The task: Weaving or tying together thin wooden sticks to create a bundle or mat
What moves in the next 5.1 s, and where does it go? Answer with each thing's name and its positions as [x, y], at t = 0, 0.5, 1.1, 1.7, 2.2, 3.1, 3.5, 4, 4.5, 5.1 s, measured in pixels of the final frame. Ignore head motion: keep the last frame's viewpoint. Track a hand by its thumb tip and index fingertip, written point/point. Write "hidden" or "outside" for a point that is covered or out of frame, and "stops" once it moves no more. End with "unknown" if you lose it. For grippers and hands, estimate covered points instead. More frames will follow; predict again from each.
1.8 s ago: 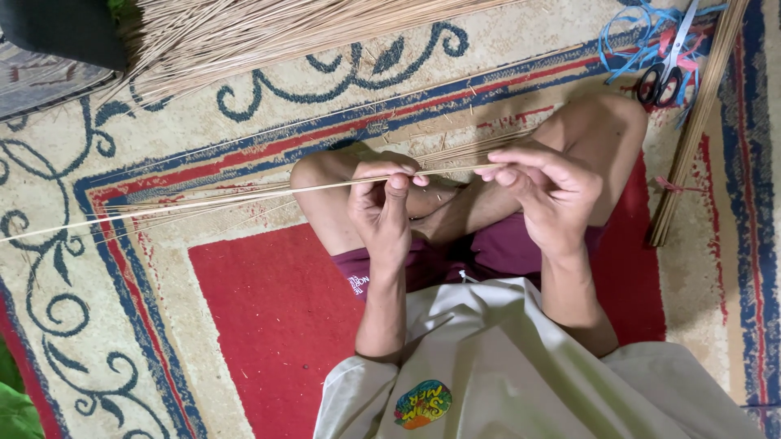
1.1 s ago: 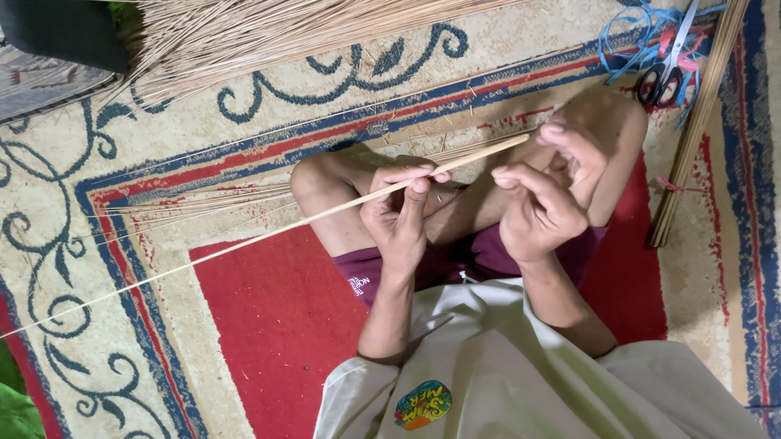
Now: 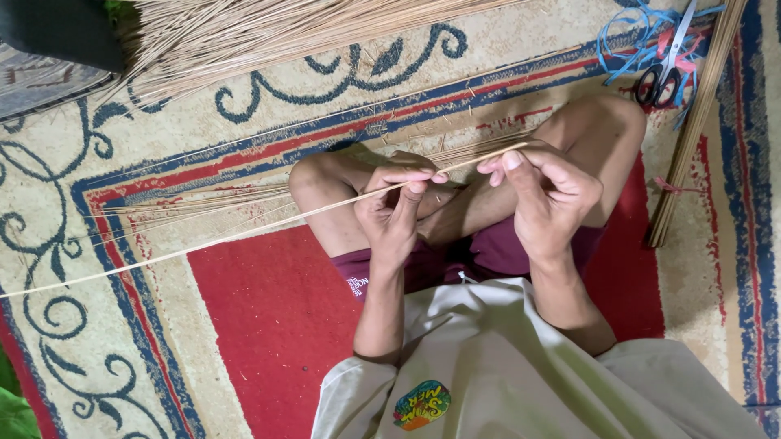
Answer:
thin wooden stick: [238, 237] [255, 213] [223, 179] [247, 169] [237, 233] [250, 244] [237, 219] [230, 174] [283, 110] [319, 111]
left hand: [423, 177]/[428, 174] [404, 176]/[411, 170] [404, 179]/[415, 179] [407, 189]/[420, 190] [413, 182]/[416, 187] [413, 188]/[417, 183] [413, 178]/[417, 179] [365, 144]/[392, 136] [299, 97]/[319, 108] [357, 92]/[364, 93]
right hand: [505, 151]/[491, 165] [504, 171]/[510, 120] [485, 178]/[498, 200] [500, 184]/[483, 181] [515, 161]/[507, 158] [477, 177]/[476, 177] [497, 167]/[487, 157] [490, 124]/[491, 118] [535, 31]/[547, 24] [531, 54]/[545, 24]

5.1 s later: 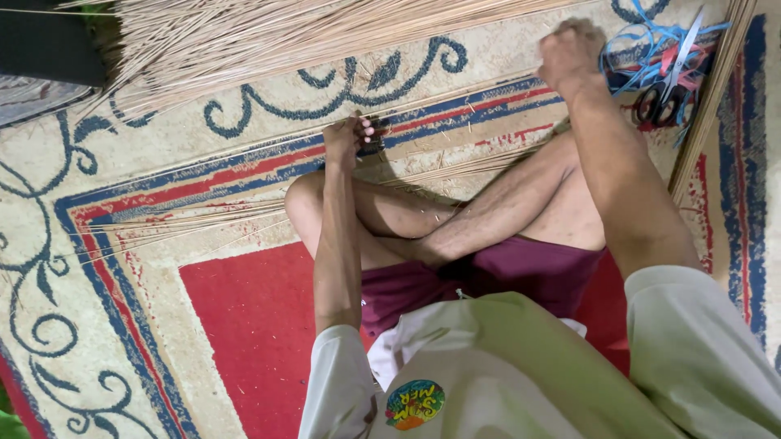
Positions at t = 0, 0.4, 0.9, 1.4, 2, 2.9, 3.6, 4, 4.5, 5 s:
thin wooden stick: [317, 132] [315, 130] [312, 125] [312, 127] [317, 129] [318, 122] [298, 117] [307, 116] [328, 168] [328, 168]
thin wooden stick: hidden hidden hidden hidden hidden hidden hidden hidden [514, 66] [507, 115]
left hand: [356, 113]/[363, 113] [361, 108]/[373, 131] [373, 111]/[361, 107] [371, 113]/[366, 107] [368, 114]/[367, 108] [366, 115]/[371, 105] [369, 98]/[365, 93] [363, 95]/[363, 95] [261, 131]/[272, 115] [238, 228]/[256, 218]
right hand: [536, 76]/[549, 46] [539, 85]/[527, 74] [538, 77]/[517, 71] [514, 77]/[514, 73] [505, 72]/[524, 57] [479, 15]/[475, 35] [494, 6]/[491, 10] [519, 4]/outside [609, 8]/[607, 12] [612, 56]/[608, 65]

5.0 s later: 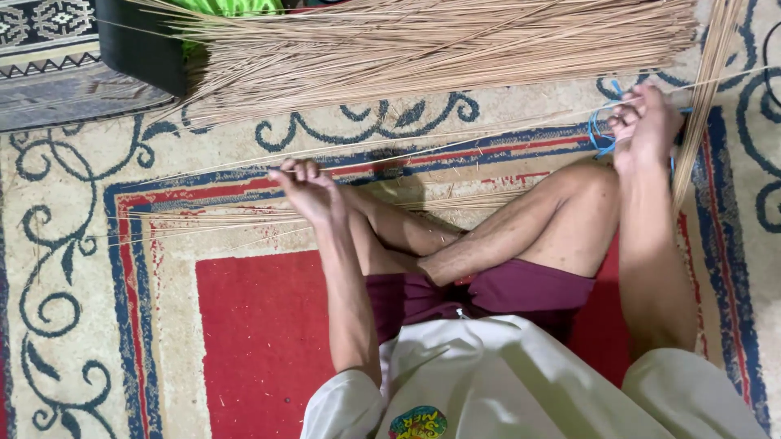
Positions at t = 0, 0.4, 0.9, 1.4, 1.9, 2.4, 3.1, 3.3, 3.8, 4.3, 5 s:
thin wooden stick: [537, 126] [577, 152] [593, 207] [597, 225] [597, 223] [597, 222] [590, 237] [592, 233] [582, 236] [576, 240] [575, 229]
left hand: [270, 174]/[290, 168] [392, 178]/[416, 163] [422, 233]/[424, 222] [428, 252]/[428, 252] [434, 266]/[433, 262] [441, 275]/[433, 259] [447, 266]/[456, 256] [445, 264]/[451, 257] [423, 261]/[444, 252] [451, 251]/[453, 247] [473, 256]/[461, 236]
right hand: [642, 86]/[637, 93] [516, 152]/[502, 158] [530, 206]/[516, 206] [546, 220]/[529, 222] [542, 216]/[527, 220] [539, 218]/[523, 225] [506, 237]/[493, 239] [507, 232]/[492, 234] [530, 242]/[493, 227] [508, 234]/[486, 227] [507, 229]/[485, 225]

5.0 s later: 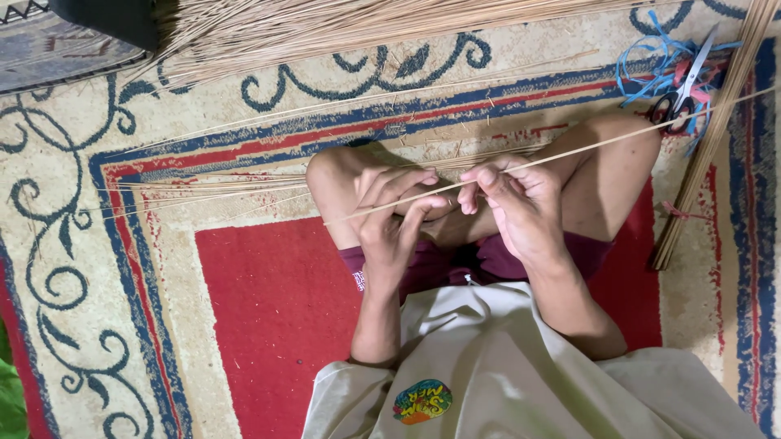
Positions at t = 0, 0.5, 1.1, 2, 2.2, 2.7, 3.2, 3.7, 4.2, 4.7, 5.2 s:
thin wooden stick: [549, 159] [545, 165] [517, 168] [502, 180] [508, 176] [477, 185] [477, 191] [459, 193] [464, 187] [452, 184] [433, 205]
left hand: [448, 197]/[433, 179] [418, 192]/[429, 187] [414, 194]/[423, 188] [427, 194]/[419, 191] [403, 187]/[426, 185] [421, 192]/[429, 189] [431, 205]/[440, 203] [429, 198]/[435, 193] [427, 196]/[441, 190] [410, 189]/[432, 184] [427, 202]/[453, 199]
right hand: [484, 173]/[464, 173] [493, 172]/[470, 176] [511, 164]/[491, 170] [494, 177]/[468, 178] [499, 170]/[478, 161] [495, 182]/[485, 171] [462, 198]/[459, 204] [492, 180]/[472, 184] [528, 164]/[508, 168] [521, 168]/[490, 168] [496, 189]/[472, 190]

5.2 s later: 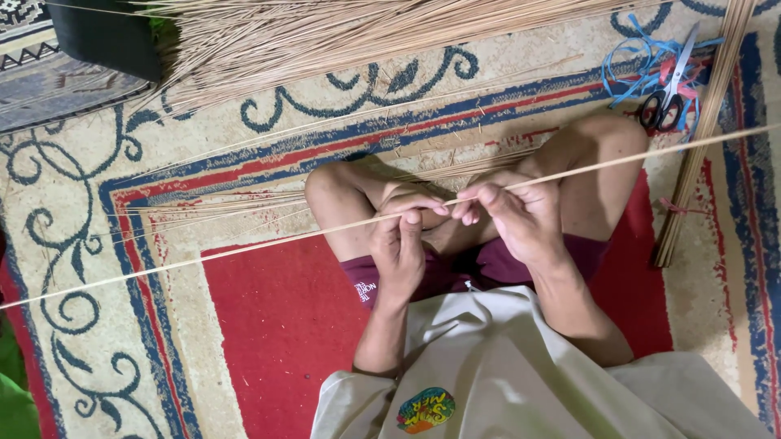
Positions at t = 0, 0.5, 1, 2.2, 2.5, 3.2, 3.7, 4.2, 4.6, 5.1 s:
thin wooden stick: [421, 209] [417, 208] [412, 205] [406, 199] [405, 198] [396, 198] [396, 201] stops
left hand: [413, 205]/[439, 201] [405, 203]/[432, 203] [408, 199]/[427, 199] [400, 194]/[423, 185] [378, 194]/[398, 194] [392, 190]/[412, 192] [424, 195]/[419, 183] [429, 192]/[437, 189] [427, 195]/[435, 185] [420, 193]/[430, 189]
right hand: [482, 190]/[460, 193] [489, 190]/[465, 191] [496, 187]/[477, 170] [500, 174]/[481, 163] [515, 167]/[502, 162] [497, 167]/[482, 164] [498, 170]/[479, 168] [493, 174]/[470, 174] [487, 185]/[467, 177] [518, 166]/[501, 169]

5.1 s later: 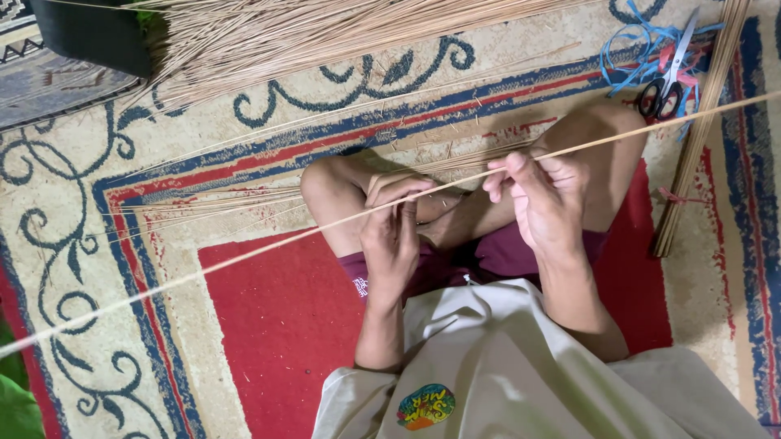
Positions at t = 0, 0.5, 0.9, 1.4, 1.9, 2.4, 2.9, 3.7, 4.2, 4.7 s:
thin wooden stick: [393, 202] [391, 205] [392, 200] [392, 199] [390, 199] [391, 200] [381, 192] [377, 202] [352, 218] [354, 216]
left hand: [416, 189]/[426, 185] [450, 206]/[431, 183] [423, 191]/[423, 187] [422, 186]/[434, 184] [412, 186]/[425, 186] [436, 187]/[442, 184] [396, 183]/[410, 183] [396, 192]/[418, 191] [426, 196]/[445, 193] [428, 204]/[442, 191]
right hand: [516, 159]/[499, 162] [505, 172]/[485, 173] [498, 176]/[474, 176] [504, 165]/[491, 157] [483, 187]/[472, 183] [522, 162]/[504, 158] [542, 156]/[518, 157] [517, 177]/[497, 172] stops

